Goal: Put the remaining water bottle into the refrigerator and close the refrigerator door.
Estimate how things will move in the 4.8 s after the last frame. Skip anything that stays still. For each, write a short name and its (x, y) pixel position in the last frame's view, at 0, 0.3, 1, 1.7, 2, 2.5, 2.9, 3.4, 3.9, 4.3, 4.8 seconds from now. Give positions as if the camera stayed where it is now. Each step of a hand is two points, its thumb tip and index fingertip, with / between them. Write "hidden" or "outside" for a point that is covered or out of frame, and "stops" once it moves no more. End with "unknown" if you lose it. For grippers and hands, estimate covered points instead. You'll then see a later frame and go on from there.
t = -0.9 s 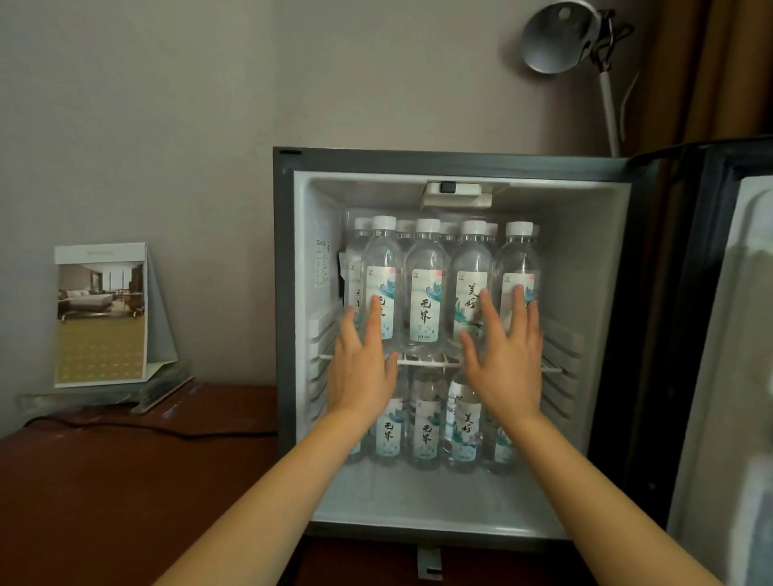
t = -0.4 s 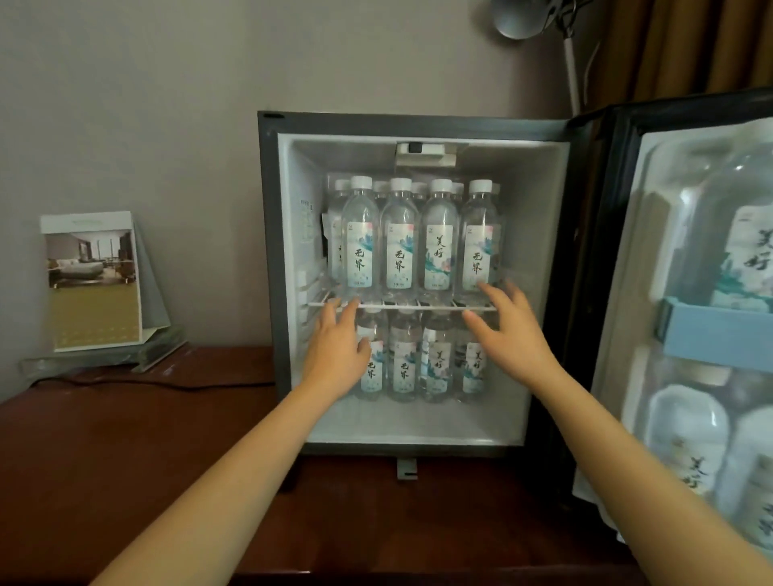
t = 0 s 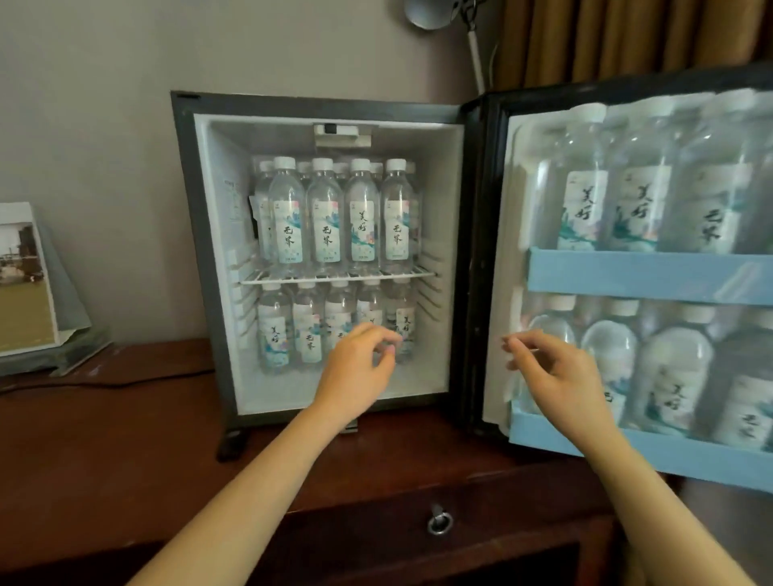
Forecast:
dark gray mini refrigerator door: (640, 284) (640, 284) (610, 287) (614, 287) (632, 301) (643, 326) (603, 337) (384, 314) (354, 300) (362, 284) (363, 276)
left hand: (391, 345)/(403, 339) (563, 365)/(577, 359) (588, 303)/(603, 290) (631, 307)/(609, 251) (622, 272)/(584, 258) (627, 199)/(590, 185) unknown
right hand: (508, 343)/(496, 340) (721, 358)/(704, 355) outside outside outside outside outside (280, 187)/outside (193, 275)/(206, 155) (248, 320)/(228, 215) (248, 315)/(229, 212)

